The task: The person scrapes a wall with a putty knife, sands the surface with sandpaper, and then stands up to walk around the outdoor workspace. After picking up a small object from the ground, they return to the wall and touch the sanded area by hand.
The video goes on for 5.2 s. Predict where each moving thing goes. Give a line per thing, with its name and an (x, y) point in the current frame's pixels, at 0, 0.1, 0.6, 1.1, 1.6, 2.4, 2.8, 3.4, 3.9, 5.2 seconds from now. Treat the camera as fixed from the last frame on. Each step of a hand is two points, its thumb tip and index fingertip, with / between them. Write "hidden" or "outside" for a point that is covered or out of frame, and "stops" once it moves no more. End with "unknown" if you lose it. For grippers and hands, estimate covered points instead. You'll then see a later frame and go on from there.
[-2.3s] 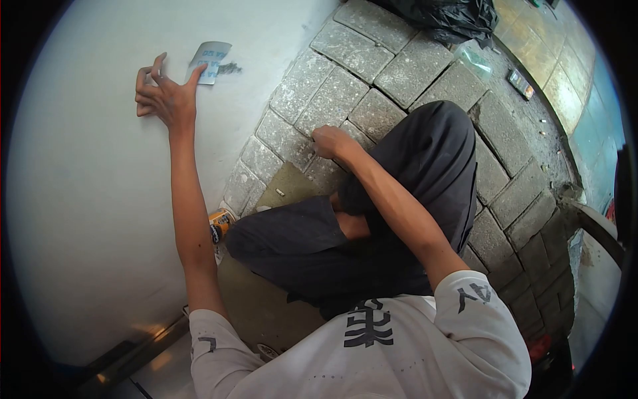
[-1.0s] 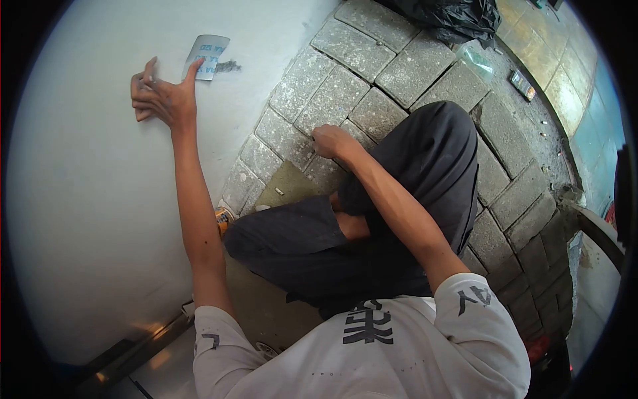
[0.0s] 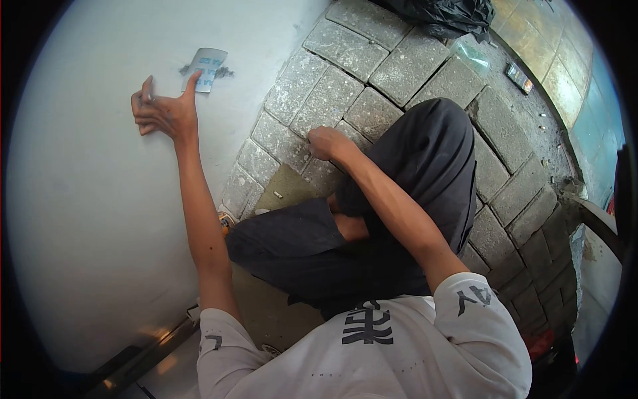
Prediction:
piece of sandpaper: (205, 69) (212, 71) (192, 69) (222, 74) (213, 69) (234, 66) (240, 69) (207, 79) (209, 77) (278, 132)
left hand: (200, 73)/(149, 78) (208, 73)/(161, 75) (187, 73)/(138, 92) (218, 79)/(183, 68) (210, 72)/(175, 60) (231, 70)/(203, 50) (238, 71)/(220, 46) (197, 76)/(151, 66) (202, 82)/(183, 80) (273, 166)/(260, 160)
right hand: (315, 147)/(315, 145) (315, 147)/(316, 145) (313, 147)/(316, 145) (314, 147)/(316, 146) (313, 146)/(317, 145) (315, 146)/(316, 145) (314, 146)/(316, 146) (314, 147)/(316, 145) (313, 146)/(317, 145) (286, 130)/(288, 128)

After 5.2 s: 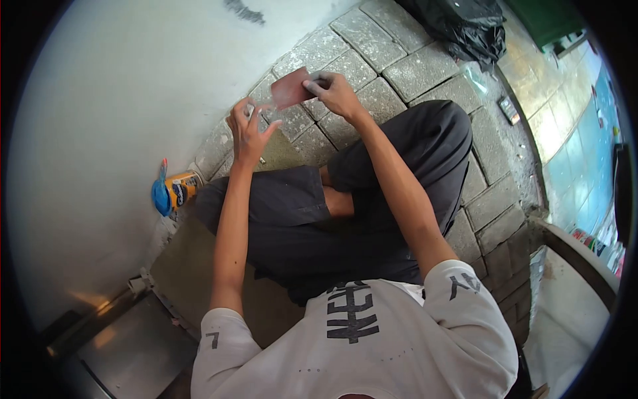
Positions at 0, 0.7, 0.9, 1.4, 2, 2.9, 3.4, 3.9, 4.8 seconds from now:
left hand: (275, 121)/(266, 111) (280, 128)/(277, 111) (279, 126)/(274, 106) (283, 126)/(268, 102) (288, 128)/(275, 107) (291, 132)/(277, 106) (291, 132)/(276, 109) (292, 133)/(281, 115) (292, 134)/(276, 109)
right hand: (303, 88)/(302, 88) (311, 89)/(316, 83) (309, 85)/(315, 81) (301, 101)/(307, 102) (297, 107)/(302, 108) (303, 102)/(308, 105) (301, 105)/(307, 107) (305, 102)/(312, 103) (301, 104)/(307, 106)

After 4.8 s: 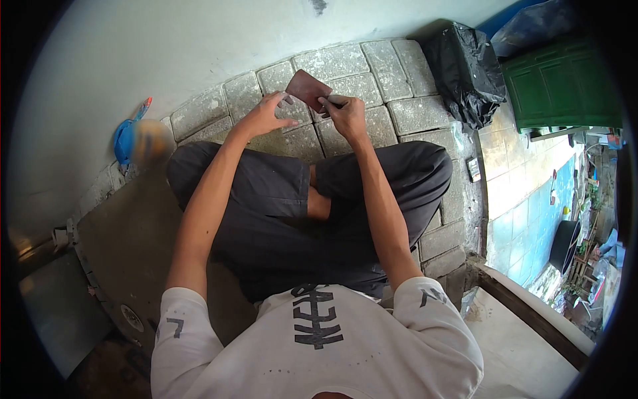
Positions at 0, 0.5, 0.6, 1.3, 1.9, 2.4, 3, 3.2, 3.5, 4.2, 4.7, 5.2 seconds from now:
piece of sandpaper: (308, 90) (307, 90) (308, 91) (309, 89) (305, 90) (317, 83) stops
left hand: (298, 124)/(288, 95) (298, 126)/(286, 96) (298, 126)/(288, 102) (298, 127)/(290, 98) (298, 127)/(287, 95) (285, 92)/(286, 94) (289, 96)/(281, 104) (281, 91)/(272, 105) (285, 89)/(283, 97) (282, 85)/(281, 93) (289, 95)/(283, 103) (283, 87)/(291, 79)
right hand: (321, 100)/(324, 105) (321, 101)/(324, 106) (322, 101)/(326, 104) (323, 100)/(326, 103) (319, 103)/(322, 107) (328, 96)/(332, 95) stops

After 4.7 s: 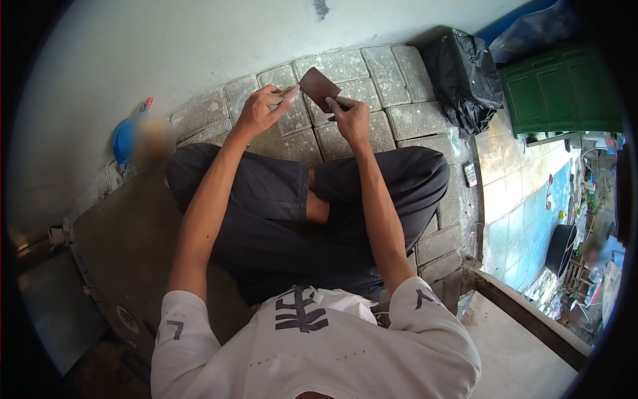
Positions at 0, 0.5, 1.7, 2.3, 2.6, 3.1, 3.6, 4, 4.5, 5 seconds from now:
piece of sandpaper: (320, 89) (319, 89) (318, 90) (334, 90) (331, 95) (330, 96) (331, 95) (322, 96) (326, 100) (326, 100)
left hand: (290, 99)/(284, 107) (285, 91)/(292, 83) (287, 100)/(287, 99) (289, 97)/(284, 105) (287, 97)/(284, 105) (295, 110)/(285, 114) (289, 110)/(293, 106) (294, 114)/(271, 120) (294, 115)/(271, 122) (292, 108)/(293, 101)

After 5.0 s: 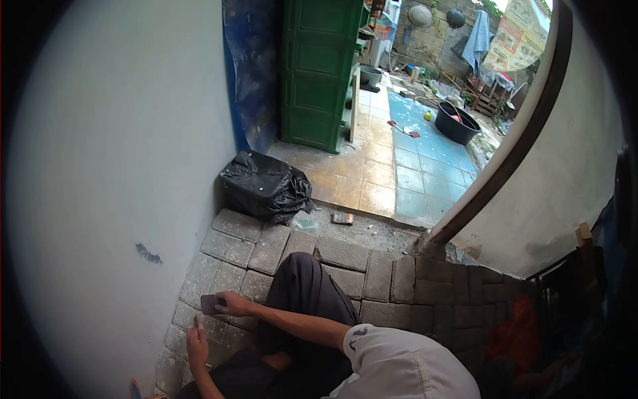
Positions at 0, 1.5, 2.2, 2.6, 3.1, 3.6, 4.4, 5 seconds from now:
piece of sandpaper: (211, 304) (203, 320) (157, 261) (148, 263) (149, 265) (155, 260) stops
left hand: (201, 327)/(199, 322) (201, 333)/(197, 330) (208, 331)/(206, 329) (210, 334)/(206, 328) (218, 333)/(212, 328) (211, 336)/(210, 330) (204, 325)/(206, 329) (197, 321)/(204, 328)
right hand: (216, 307)/(220, 302) (208, 319)/(206, 319) (153, 261)/(153, 255) (141, 266)/(145, 262) (141, 266)/(142, 264) (149, 263)/(150, 265) (145, 264)/(146, 267) (149, 261)/(150, 265)

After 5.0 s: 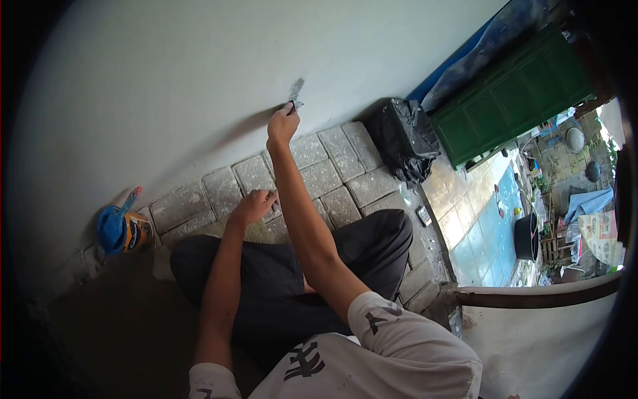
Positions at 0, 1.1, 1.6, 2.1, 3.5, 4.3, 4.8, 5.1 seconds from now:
piece of sandpaper: (294, 106) (297, 87) (290, 83) (294, 89) (290, 100) (296, 107) (289, 104) (286, 104)
left hand: (277, 190)/(271, 200) (277, 191)/(271, 200) (275, 192)/(271, 195) (279, 188)/(271, 195) (276, 196)/(276, 186) (274, 198)/(273, 192) stops
right hand: (291, 102)/(282, 105) (290, 86)/(281, 91) (281, 85)/(278, 88) (283, 90)/(280, 94) (284, 99)/(281, 103) (292, 106)/(286, 106) (279, 106)/(277, 106) (276, 106)/(283, 99)

